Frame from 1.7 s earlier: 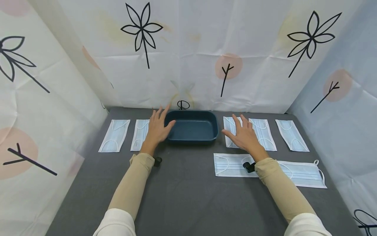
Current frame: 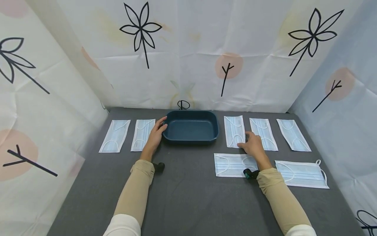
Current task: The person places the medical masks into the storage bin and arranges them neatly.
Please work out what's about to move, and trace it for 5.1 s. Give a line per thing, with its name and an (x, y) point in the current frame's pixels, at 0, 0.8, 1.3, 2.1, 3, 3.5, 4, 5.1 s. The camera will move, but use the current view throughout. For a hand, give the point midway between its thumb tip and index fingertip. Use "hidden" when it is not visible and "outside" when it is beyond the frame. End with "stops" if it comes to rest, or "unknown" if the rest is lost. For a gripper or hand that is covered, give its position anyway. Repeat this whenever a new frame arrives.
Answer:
light blue medical mask: (235, 132) (238, 128) (240, 125) (243, 115) (225, 110) (213, 111) (201, 115) (184, 125)
right hand: (243, 139) (247, 135) (252, 131) (260, 118) (244, 107) (230, 106) (217, 108) (195, 115)

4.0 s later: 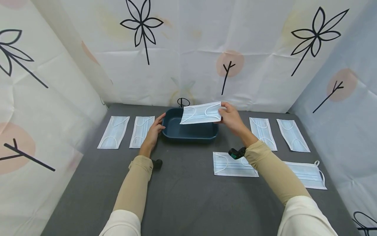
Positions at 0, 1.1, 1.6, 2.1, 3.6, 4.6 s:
light blue medical mask: (201, 113) (184, 123) (185, 125) (186, 129) stops
right hand: (217, 106) (195, 113) (196, 114) (192, 114) (210, 120) (235, 126)

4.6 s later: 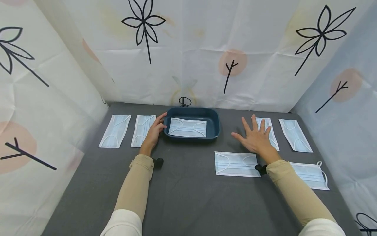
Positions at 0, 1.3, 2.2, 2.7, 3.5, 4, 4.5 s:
light blue medical mask: (266, 130) (266, 130) (262, 131) (264, 125) (259, 114) (253, 108) (244, 108)
right hand: (238, 126) (269, 136) (271, 140) (273, 131) (272, 116) (270, 109) (262, 106)

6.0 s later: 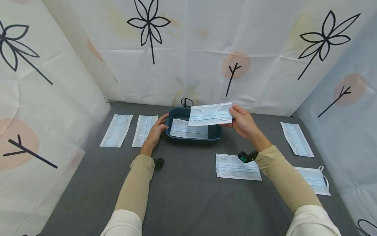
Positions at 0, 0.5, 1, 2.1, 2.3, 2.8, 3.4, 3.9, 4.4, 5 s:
light blue medical mask: (210, 114) (200, 115) (192, 119) (187, 124) (188, 126) (188, 128) stops
right hand: (226, 106) (213, 106) (203, 109) (197, 115) (200, 115) (201, 117) (197, 119) (203, 119) (217, 119) (235, 120)

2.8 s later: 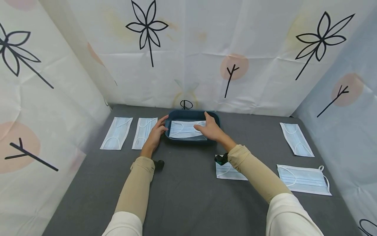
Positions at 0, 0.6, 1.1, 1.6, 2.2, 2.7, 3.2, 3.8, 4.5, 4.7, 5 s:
right hand: (199, 118) (196, 120) (202, 121) (216, 120) (234, 121) (248, 123) (259, 127) (277, 132) (291, 137) (294, 139) (296, 139)

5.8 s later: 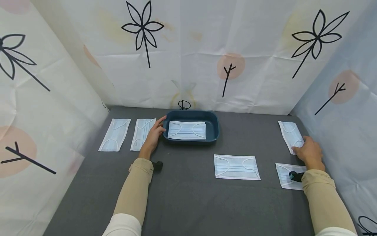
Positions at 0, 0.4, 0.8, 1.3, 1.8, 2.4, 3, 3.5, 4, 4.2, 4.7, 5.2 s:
light blue medical mask: (293, 137) (291, 136) (290, 134) (281, 128) (270, 120) (251, 115) (236, 111) (220, 113) (206, 114) (202, 115) (190, 121) (185, 124)
right hand: (302, 144) (299, 141) (296, 142) (291, 136) (280, 124) (269, 115) (255, 108) (239, 107) (223, 106) (218, 106) (204, 110) (198, 114)

